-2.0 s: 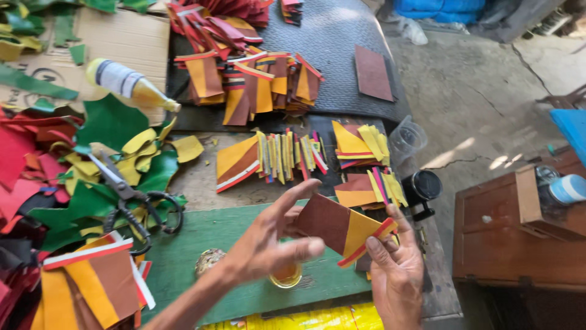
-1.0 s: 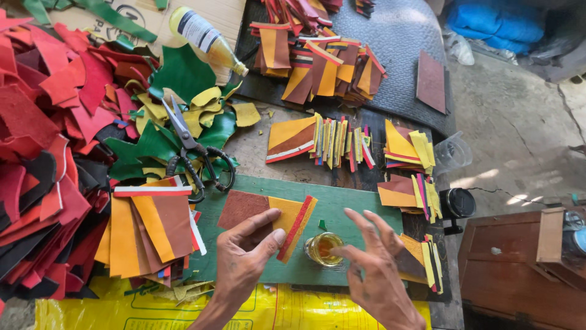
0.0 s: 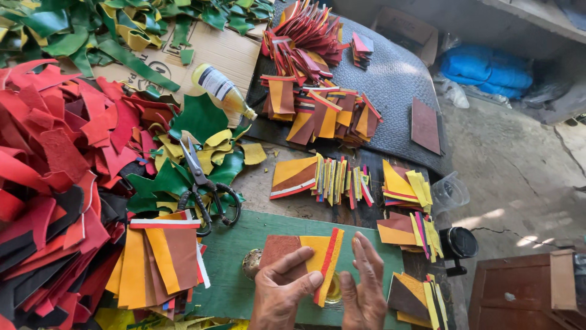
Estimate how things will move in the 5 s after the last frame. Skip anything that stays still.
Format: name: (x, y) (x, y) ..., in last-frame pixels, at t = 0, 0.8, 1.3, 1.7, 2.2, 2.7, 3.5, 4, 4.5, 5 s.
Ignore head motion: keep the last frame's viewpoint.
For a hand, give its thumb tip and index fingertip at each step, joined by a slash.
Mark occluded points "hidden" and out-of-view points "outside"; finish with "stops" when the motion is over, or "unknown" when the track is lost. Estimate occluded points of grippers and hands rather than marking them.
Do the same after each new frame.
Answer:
brown and yellow leather panel with red stripe: (303, 260) (303, 259) (302, 255) (310, 257) (305, 249) (309, 252) (321, 263) (318, 256) (313, 227) (416, 268)
left hand: (317, 277)/(310, 250) (320, 275)/(314, 250) (319, 270)/(312, 244) (324, 273)/(319, 247) (317, 262)/(313, 239) (317, 262)/(316, 241) (331, 278)/(331, 255) (334, 271)/(329, 245) (341, 245)/(328, 223) (404, 265)/(413, 251)
right hand: (344, 273)/(354, 244) (341, 286)/(348, 250) (335, 299)/(340, 264) (342, 298)/(350, 257) (331, 309)/(332, 278) (344, 299)/(339, 262) (372, 283)/(374, 241) (363, 290)/(365, 248) (396, 303)/(410, 270) (445, 311)/(501, 301)

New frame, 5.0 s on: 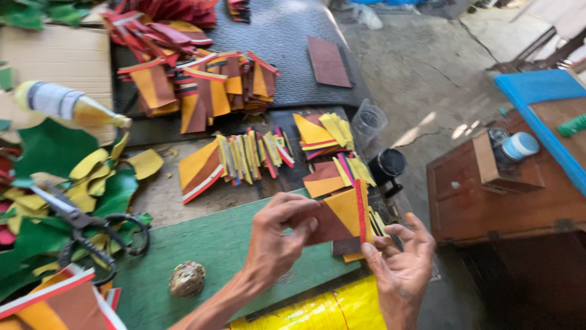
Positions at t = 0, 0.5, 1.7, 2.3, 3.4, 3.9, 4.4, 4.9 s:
brown and yellow leather panel with red stripe: (334, 217) (360, 236) (356, 244) stops
narrow yellow leather strip: hidden hidden hidden (367, 162) (230, 237) (223, 264) (225, 266) (232, 272)
left hand: (313, 223)/(317, 206) (340, 236)/(351, 235) (331, 186)/(340, 162) (329, 189)/(338, 166) (229, 250)/(230, 238) (220, 288)/(222, 266) (220, 290)/(223, 266) (226, 295)/(232, 263)
right hand: (366, 248)/(409, 218) (385, 253)/(417, 230) (355, 180)/(376, 149) (361, 175)/(381, 149) (287, 288)/(267, 279) (287, 284)/(256, 276) (290, 285)/(265, 279) (276, 290)/(261, 286)

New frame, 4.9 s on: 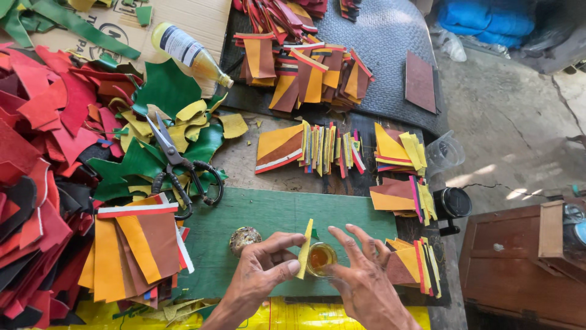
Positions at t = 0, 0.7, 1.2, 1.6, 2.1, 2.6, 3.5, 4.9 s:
narrow yellow leather strip: (305, 248) (322, 259) (322, 259) (319, 246) (317, 240) (330, 266) (423, 243) (431, 254)
left hand: (297, 267)/(304, 241) (312, 279)/(324, 244) (312, 277)/(323, 244) (313, 268)/(317, 233) (312, 260)/(314, 225) (320, 286)/(331, 252) (419, 250)/(409, 236) (394, 208)/(395, 184)
right hand: (335, 280)/(323, 271) (333, 279)/(341, 234) (335, 283)/(335, 238) (332, 294)/(323, 253) (335, 303)/(326, 268) (355, 271)/(348, 230) (476, 294)/(497, 277) (425, 276)/(464, 253)

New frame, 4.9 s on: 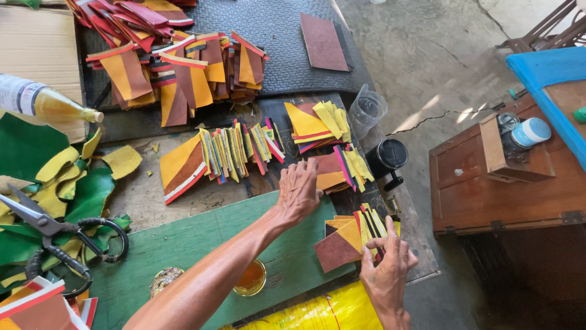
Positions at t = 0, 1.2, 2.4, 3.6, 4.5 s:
orange and brown leather panel with magenta stripe: (329, 171) (254, 189) (212, 269) (201, 269) (196, 269)
left hand: (319, 192)/(312, 168) (218, 225)/(229, 192) (214, 300)/(214, 263) (217, 297)/(208, 257) (212, 288)/(207, 250)
right hand: (364, 252)/(391, 219) (278, 310)/(252, 298) (248, 300)/(255, 263) outside/(226, 289) outside/(227, 312)

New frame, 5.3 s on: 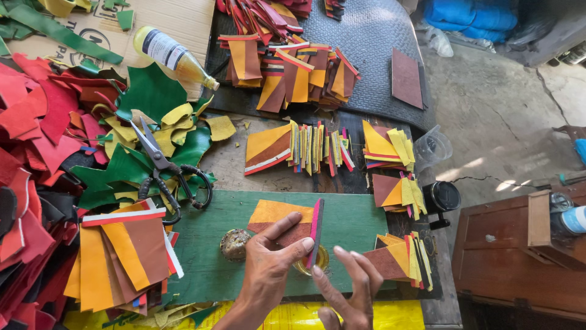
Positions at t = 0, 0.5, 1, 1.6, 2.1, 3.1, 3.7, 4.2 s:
orange and brown leather panel with magenta stripe: (286, 228) (299, 239) (312, 216) (403, 237) (397, 255) (391, 257) stops
left hand: (309, 243)/(300, 214) (319, 263)/(313, 231) (332, 239)/(328, 213) (391, 240)/(401, 227) (383, 246)/(397, 244) (389, 197)/(391, 195) (387, 204)/(395, 190) (384, 203)/(393, 193)
right hand: (324, 302)/(317, 273) (346, 268)/(348, 229) (430, 267)/(433, 226) (427, 271)/(480, 248) (420, 279)/(467, 263) (436, 255)/(469, 237) (409, 196)/(444, 168) (433, 194)/(461, 179)

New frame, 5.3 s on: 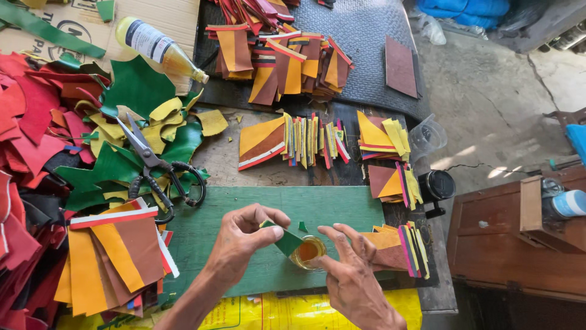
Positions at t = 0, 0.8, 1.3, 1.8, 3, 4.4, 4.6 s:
small green leather piece with yellow back: (282, 238) (262, 232) (285, 242) (293, 249) (304, 240) (405, 251) (407, 251)
left hand: (278, 234)/(269, 235) (274, 235)/(263, 239) (277, 247)/(283, 235) (287, 263)/(297, 232) (299, 253)/(305, 220) (404, 245)/(391, 232) (405, 246)/(395, 236)
right hand: (334, 275)/(313, 263) (334, 269)/(305, 253) (336, 277)/(314, 266) (314, 275)/(317, 258) (325, 293)/(314, 264) (434, 273)/(461, 249) (425, 271)/(450, 246)

